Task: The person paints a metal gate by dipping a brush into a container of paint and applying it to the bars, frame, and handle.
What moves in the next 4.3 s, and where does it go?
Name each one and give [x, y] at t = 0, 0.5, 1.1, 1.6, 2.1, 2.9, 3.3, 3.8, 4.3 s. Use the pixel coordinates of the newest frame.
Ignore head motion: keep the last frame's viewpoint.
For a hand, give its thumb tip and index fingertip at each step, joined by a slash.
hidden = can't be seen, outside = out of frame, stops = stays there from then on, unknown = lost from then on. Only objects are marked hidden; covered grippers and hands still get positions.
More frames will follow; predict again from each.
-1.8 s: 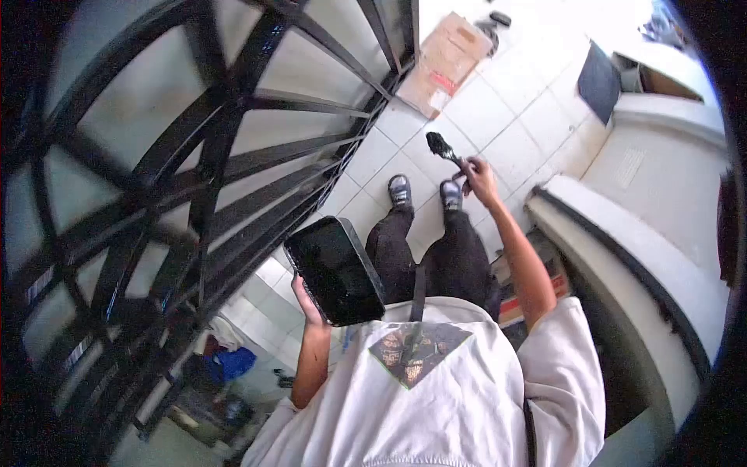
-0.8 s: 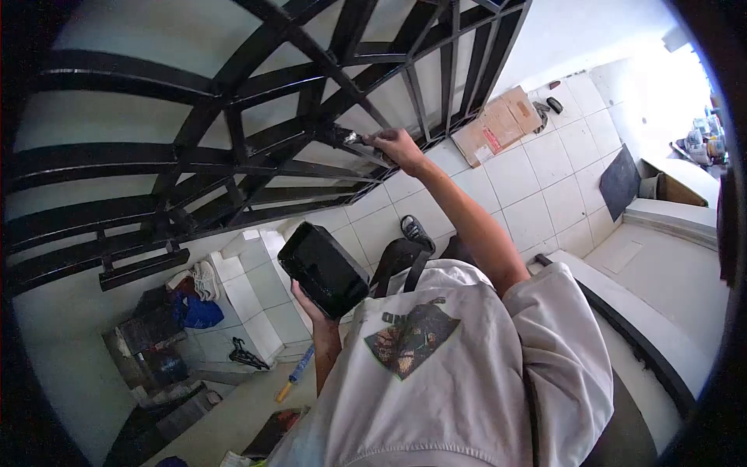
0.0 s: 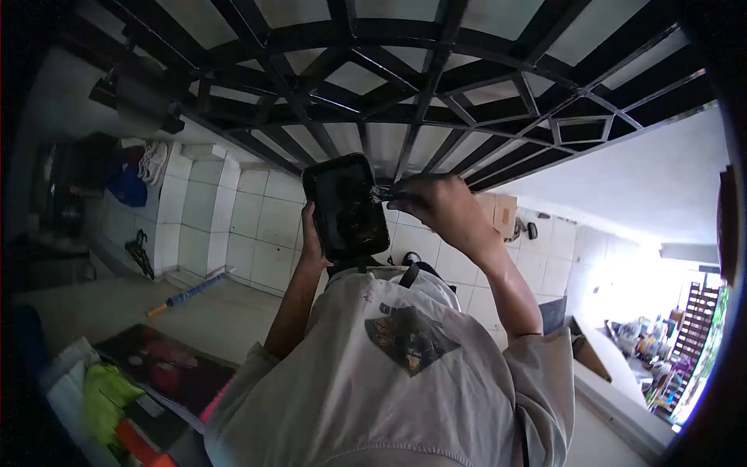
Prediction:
black plastic paint container: [347, 208] [406, 245] [404, 252] [370, 239] [325, 208] [353, 195] [394, 211] [405, 223] [365, 216]
paintbrush with black bristles: [384, 193] [425, 227] [437, 233] [429, 215] [370, 195] [397, 177] [452, 186] [457, 196] [424, 180]
left hand: [310, 199]/[345, 188] [368, 243]/[395, 225] [369, 253]/[394, 234] [334, 233]/[353, 222] [288, 198]/[313, 193] [318, 182]/[346, 177] [360, 207]/[374, 199] [375, 223]/[380, 209] [335, 214]/[345, 200]
right hand: [401, 205]/[402, 192] [434, 231]/[439, 220] [451, 234]/[450, 228] [446, 220]/[437, 224] [387, 199]/[385, 202] [412, 184]/[412, 174] [468, 193]/[460, 193] [471, 198]/[464, 202] [442, 182]/[433, 189]

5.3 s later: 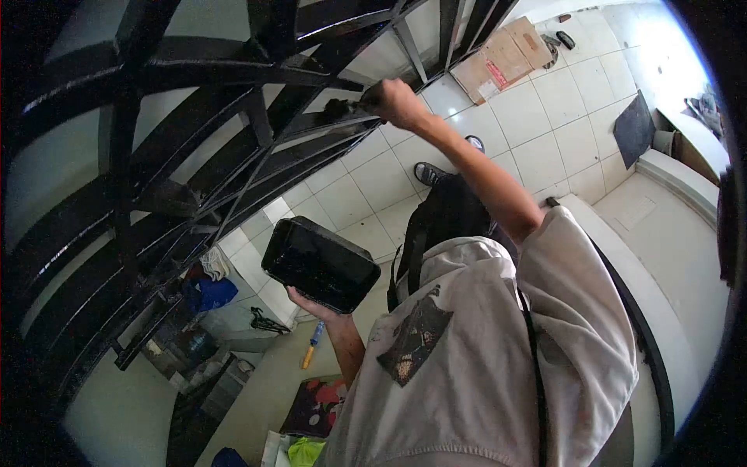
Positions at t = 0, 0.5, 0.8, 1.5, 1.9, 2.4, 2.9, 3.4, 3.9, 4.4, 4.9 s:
black plastic paint container: [320, 265] [322, 267] [317, 267] [312, 274] [317, 271] [313, 274] [327, 255] [329, 254] [339, 237] [344, 231] [338, 239]
paintbrush with black bristles: [356, 107] [341, 111] [374, 113] [378, 116] [378, 116] [368, 126] [394, 115] [383, 124] [390, 115] stops
left hand: [288, 285]/[296, 257] [292, 288]/[297, 258] [289, 286]/[294, 260] [277, 285]/[287, 261] [281, 286]/[288, 260] [308, 294]/[280, 279] [325, 266]/[296, 258] [331, 262]/[300, 253] [323, 235]/[315, 222] [320, 227]/[324, 209] [314, 235]/[317, 220]
right hand: [370, 102]/[369, 99] [357, 116]/[358, 117] [388, 119]/[395, 120] [390, 116]/[391, 115] [384, 121]/[388, 119] [377, 137]/[375, 127] [400, 118]/[400, 120] [393, 130]/[392, 126] [396, 119]/[397, 120] stops

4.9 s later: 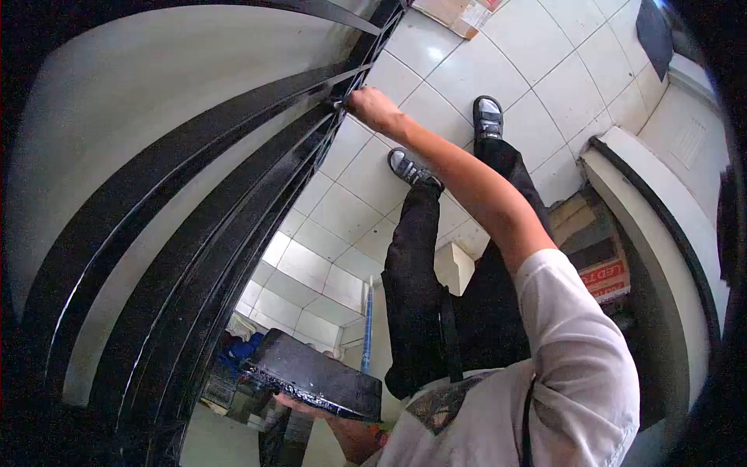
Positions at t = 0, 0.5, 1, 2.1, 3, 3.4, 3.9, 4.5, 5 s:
black plastic paint container: [313, 376] [306, 399] [289, 454] outside outside outside outside outside outside
paintbrush with black bristles: [338, 105] [169, 286] [139, 281] hidden hidden hidden hidden hidden [237, 455]
left hand: [272, 395]/[274, 352] [272, 424]/[261, 396] outside/[256, 442] outside outside outside outside outside outside
right hand: [353, 108]/[353, 108] [218, 302]/[180, 276] [179, 306]/[154, 275] unknown

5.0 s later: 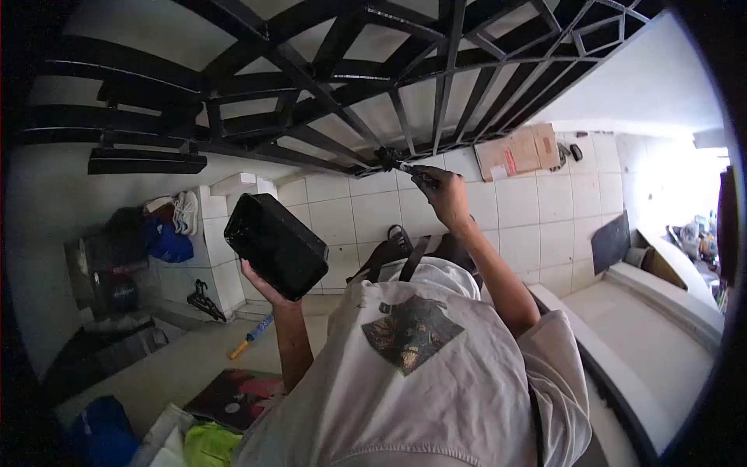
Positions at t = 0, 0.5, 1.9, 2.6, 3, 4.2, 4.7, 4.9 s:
black plastic paint container: [275, 246] [243, 253] [248, 245] [331, 208] [333, 207] [355, 204] [353, 203] [340, 210]
paintbrush with black bristles: [406, 167] [397, 115] [388, 140] [394, 142] [403, 156] [404, 163] [402, 157] [399, 155]
left hand: [243, 255]/[257, 231] [248, 271]/[221, 254] [258, 254]/[240, 235] [310, 190]/[331, 185] [319, 185]/[338, 182] [340, 183]/[357, 179] [338, 183]/[357, 182] [327, 191]/[345, 188]
right hand: [420, 179]/[419, 167] [406, 124]/[407, 122] [397, 148]/[397, 148] [400, 154]/[401, 148] [407, 157]/[409, 158] [407, 169]/[405, 170] [405, 161]/[405, 164] [401, 165]/[401, 161]

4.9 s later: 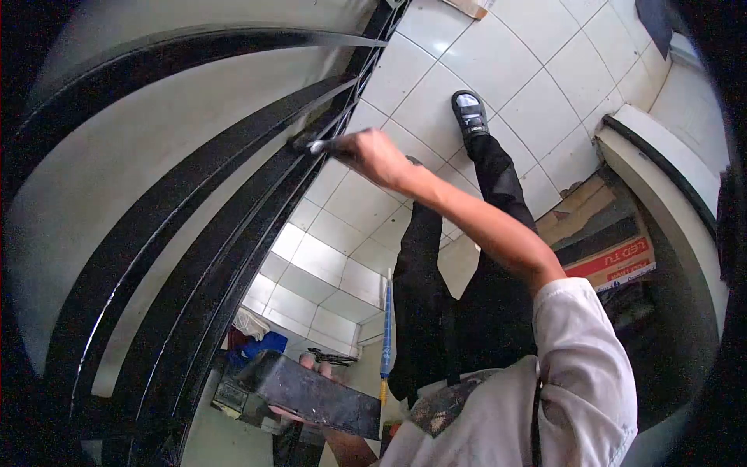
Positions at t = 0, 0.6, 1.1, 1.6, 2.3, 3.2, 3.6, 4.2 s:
black plastic paint container: [309, 395] [308, 410] [301, 416] [291, 403] [292, 444] [293, 455] [284, 427] [281, 459]
paintbrush with black bristles: [320, 146] [341, 123] [293, 167] [258, 251] [259, 369] outside outside outside
left hand: [275, 369]/[284, 360] [267, 420]/[276, 387] [260, 426]/[267, 389] [250, 420]/[252, 400] [264, 458]/[260, 438] [273, 463]/[272, 449] [253, 433]/[261, 416] [246, 457]/[260, 447]
right hand: [338, 157]/[332, 149] [347, 124]/[353, 126] [304, 163]/[314, 170] [276, 259]/[286, 242] [282, 381]/[292, 365] outside outside outside

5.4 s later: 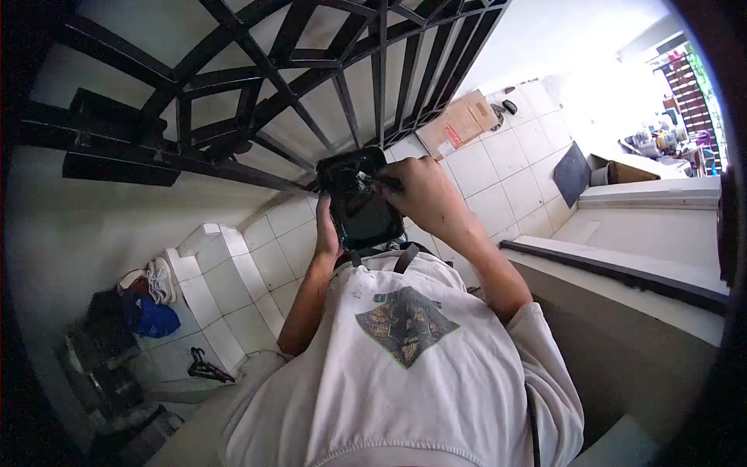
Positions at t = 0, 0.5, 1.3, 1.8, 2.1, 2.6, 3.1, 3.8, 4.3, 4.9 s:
black plastic paint container: [361, 200] [337, 197] [266, 195] [276, 193] [272, 200] [262, 222] [259, 228] [260, 232] [261, 230] [273, 234]
paintbrush with black bristles: [366, 180] [333, 174] [289, 172] [309, 166] [331, 138] [301, 138] [295, 126] [325, 159] [317, 146] [337, 169]
left hand: [325, 194]/[344, 183] [300, 195]/[319, 182] [234, 189]/[259, 181] [243, 186]/[265, 180] [240, 199]/[259, 191] [228, 216]/[245, 208] [225, 218]/[243, 210] [223, 221]/[242, 212] [227, 221]/[245, 211] [263, 233]/[247, 217]
right hand: [385, 188]/[386, 179] [346, 174]/[351, 174] [298, 172]/[304, 173] [321, 167]/[322, 171] [346, 138]/[343, 144] [311, 140]/[310, 146] [307, 136]/[305, 130] [329, 161]/[330, 165] [325, 148]/[324, 152] [341, 174]/[340, 175]

